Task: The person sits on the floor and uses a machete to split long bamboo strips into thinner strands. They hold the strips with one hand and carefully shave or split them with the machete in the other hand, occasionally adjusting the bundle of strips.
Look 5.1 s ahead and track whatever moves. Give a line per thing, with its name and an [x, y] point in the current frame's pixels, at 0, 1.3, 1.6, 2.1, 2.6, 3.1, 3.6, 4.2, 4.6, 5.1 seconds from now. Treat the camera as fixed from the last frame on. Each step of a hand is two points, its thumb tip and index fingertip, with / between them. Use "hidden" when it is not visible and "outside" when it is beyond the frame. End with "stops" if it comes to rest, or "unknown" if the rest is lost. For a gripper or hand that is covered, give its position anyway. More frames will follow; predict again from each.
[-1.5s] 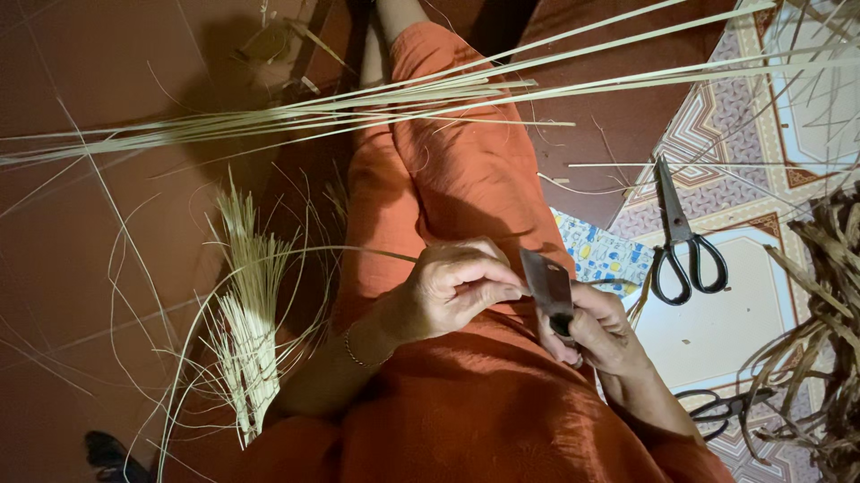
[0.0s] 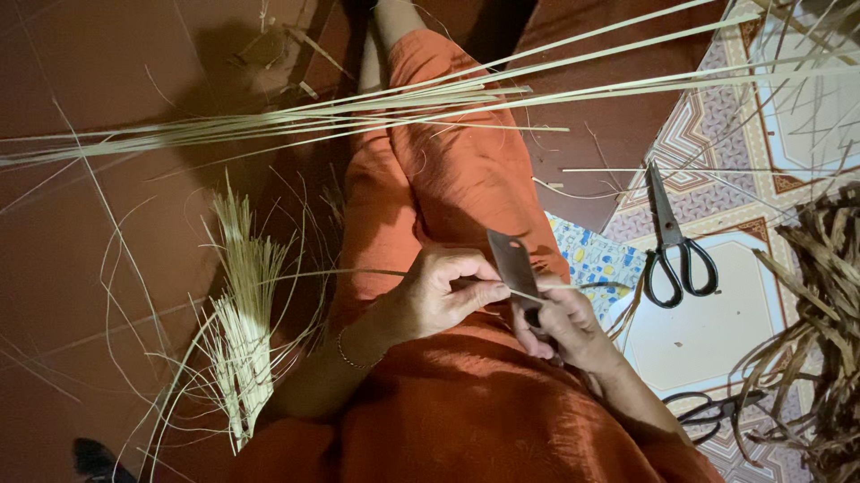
machete with wooden handle: [520, 282] [528, 275] [509, 278] [523, 277] [550, 261] [511, 267] [549, 258] [527, 258] [550, 256] [513, 260]
long thin bamboo strip: [383, 272] [380, 272] [392, 274] [442, 275] [462, 254] [471, 272] [467, 247] [484, 254] [474, 249] [493, 263]
left hand: [508, 290]/[502, 288] [467, 279]/[463, 279] [490, 288]/[484, 283] [470, 282]/[470, 280] [460, 263]/[455, 257] [493, 274]/[490, 273] [459, 248]/[454, 244] [495, 262]/[489, 248] [465, 250]/[462, 248] [494, 266]/[486, 265]
right hand: [553, 309]/[516, 301] [560, 295]/[513, 290] [538, 295]/[502, 293] [553, 293]/[509, 288] [570, 281]/[535, 276] [538, 290]/[498, 291] [570, 272]/[536, 266] [550, 264]/[524, 268] [571, 264]/[530, 249] [538, 273]/[501, 270]

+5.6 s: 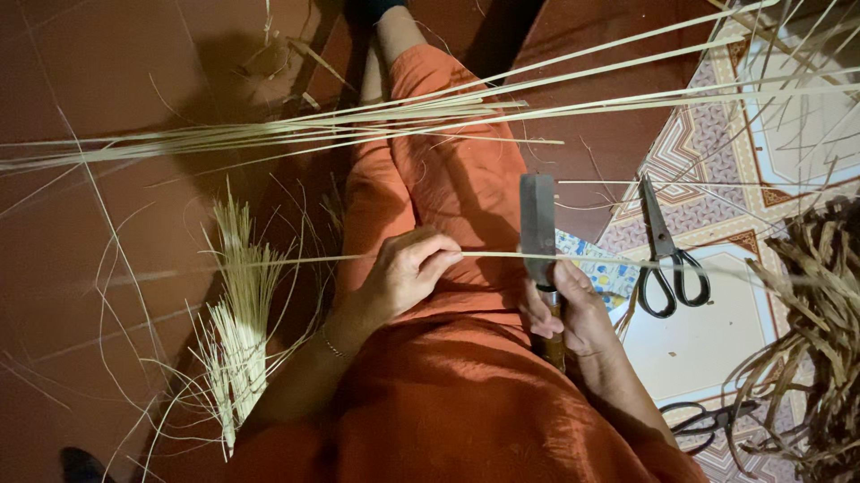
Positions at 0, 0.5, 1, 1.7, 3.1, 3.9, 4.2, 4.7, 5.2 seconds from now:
machete with wooden handle: [542, 260] [517, 261] [542, 256] [515, 263] [570, 245] [641, 223] [644, 246] [663, 242] [605, 238]
long thin bamboo strip: [473, 254] [486, 263] [487, 251] [487, 259] [370, 223] [296, 223] [280, 222] [260, 226] [316, 224]
left hand: [459, 254]/[455, 252] [477, 266]/[469, 264] [464, 265]/[459, 255] [480, 268]/[469, 257] [322, 235]/[317, 227] [238, 244]/[231, 241] [225, 242]/[217, 237] [206, 244]/[195, 237] [299, 216]/[292, 187]
right hand: [563, 263]/[525, 254] [539, 266]/[504, 275] [558, 257]/[526, 260] [537, 264]/[509, 269] [596, 265]/[553, 231] [660, 214]/[628, 209] [663, 245]/[622, 238] [688, 232]/[658, 224] [631, 240]/[596, 249]

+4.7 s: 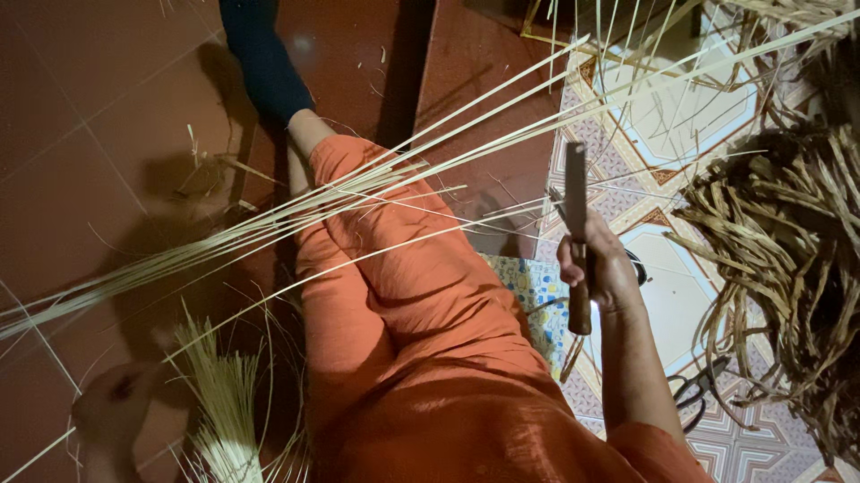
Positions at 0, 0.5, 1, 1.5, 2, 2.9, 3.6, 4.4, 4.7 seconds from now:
machete with wooden handle: [576, 231] [524, 242] [493, 256] [496, 271] [496, 277] [499, 277] [499, 279] [497, 280] [492, 281]
long thin bamboo strip: [215, 327] [266, 309] [307, 288] [314, 288] [316, 302] [315, 308] stops
left hand: [162, 361]/[150, 358] [247, 306]/[233, 281] [439, 258]/[435, 259] [464, 270]/[455, 264] [463, 278]/[456, 273] [463, 281]/[459, 276] [462, 285]/[459, 282] stops
right hand: [592, 217]/[568, 217] [544, 238]/[521, 255] [507, 265]/[483, 244] [516, 275]/[477, 264] [517, 282]/[478, 278] [523, 281]/[472, 272] [521, 283]/[473, 278] [519, 285]/[473, 280] [513, 286]/[469, 282]

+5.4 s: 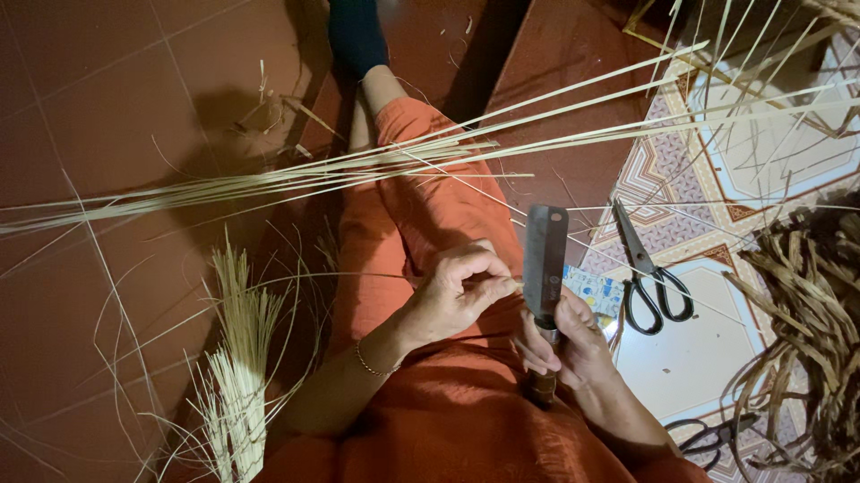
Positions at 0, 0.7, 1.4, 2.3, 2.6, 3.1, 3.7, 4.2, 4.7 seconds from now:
machete with wooden handle: [543, 291] [535, 287] [531, 290] [527, 285] [532, 285] [530, 285] [523, 283] [514, 280] [534, 263]
long thin bamboo strip: [370, 274] [366, 277] [364, 276] [367, 283] [368, 281] [366, 281] [371, 284] [370, 265] [382, 245]
left hand: [516, 285]/[502, 283] [507, 284]/[496, 279] [502, 288]/[491, 287] [500, 287]/[492, 282] [504, 287]/[488, 283] [507, 287]/[487, 286] [511, 281]/[497, 280] [520, 292]/[485, 284] [479, 279]/[469, 287]
right hand: [566, 301]/[525, 296] [561, 292]/[522, 284] [555, 291]/[511, 289] [549, 288]/[509, 278] [553, 286]/[509, 280] [551, 288]/[515, 286] [543, 282]/[515, 282] [538, 279]/[515, 290] [557, 257]/[536, 270]

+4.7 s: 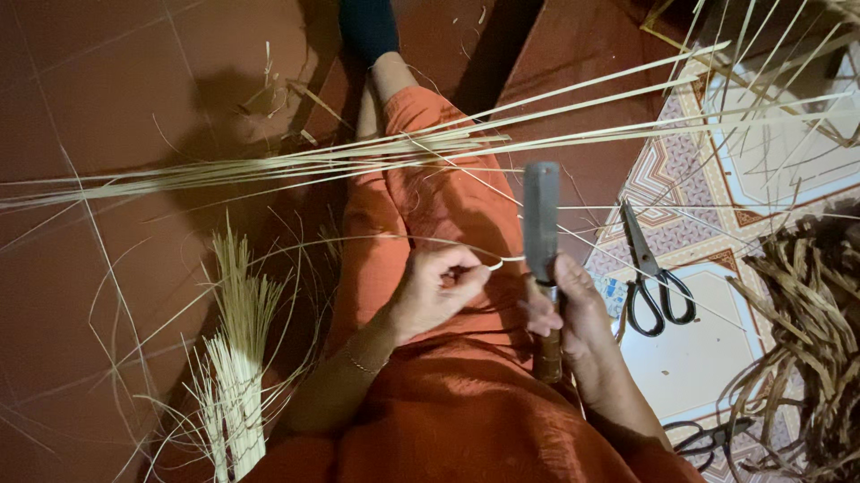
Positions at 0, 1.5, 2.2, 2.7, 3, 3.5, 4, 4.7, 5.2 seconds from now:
machete with wooden handle: [542, 262] [691, 193] [489, 225] [491, 213] [480, 218] [565, 210] [659, 194] [521, 222] [465, 226]
long thin bamboo strip: [390, 237] [442, 188] [430, 216] [462, 198] [467, 187] [452, 187] [451, 171] [443, 199] [450, 202]
left hand: [485, 275]/[476, 283] [198, 230]/[201, 228] [336, 231]/[340, 247] [460, 256]/[422, 178] [477, 203]/[474, 190] [338, 167]/[355, 168] [206, 173]/[219, 167] [249, 167]/[267, 168] [303, 185]/[320, 160]
right hand: [565, 257]/[543, 268] [718, 193]/[672, 191] [505, 212]/[489, 224] [506, 201]/[490, 208] [497, 209]/[473, 211] [581, 193]/[547, 196] [681, 185]/[641, 182] [540, 208]/[497, 206] [477, 212]/[458, 225]

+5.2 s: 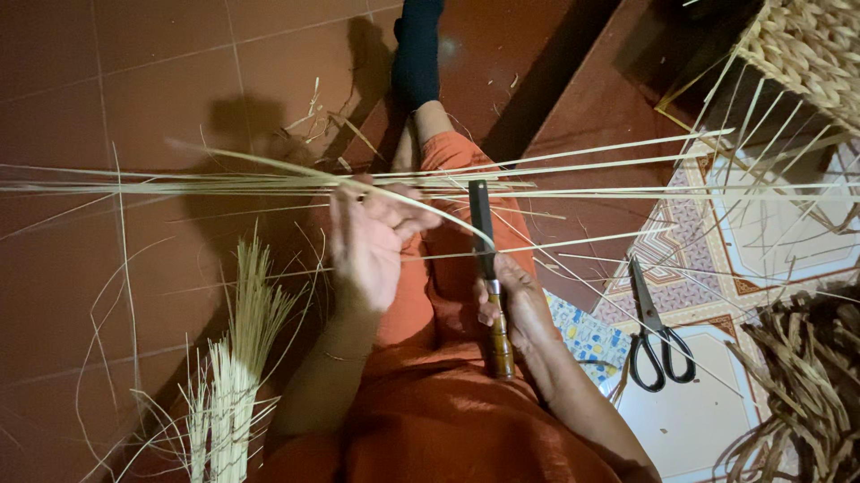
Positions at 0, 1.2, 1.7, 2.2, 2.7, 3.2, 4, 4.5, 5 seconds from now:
machete with wooden handle: [489, 268] [603, 260] [681, 255] [513, 263] [492, 257] [557, 258] [675, 251] [496, 251] [479, 252]
long thin bamboo strip: [484, 243] [489, 232] [483, 215] [510, 235] [486, 238] [484, 237] [490, 211] [483, 230] [501, 220]
left hand: [366, 209]/[382, 191] [348, 193]/[367, 198] [255, 173]/[275, 176] [361, 195]/[385, 197] [503, 252]/[496, 233] [399, 201]/[415, 200] [264, 174]/[277, 176] [336, 192]/[353, 188] [473, 233]/[447, 203]
right hand: [501, 257]/[483, 267] [626, 252]/[597, 258] [709, 250]/[670, 249] [528, 256]/[509, 265] [505, 252]/[491, 261] [571, 246]/[553, 250] [701, 245]/[671, 244] [510, 244]/[496, 258] [489, 240]/[475, 248]

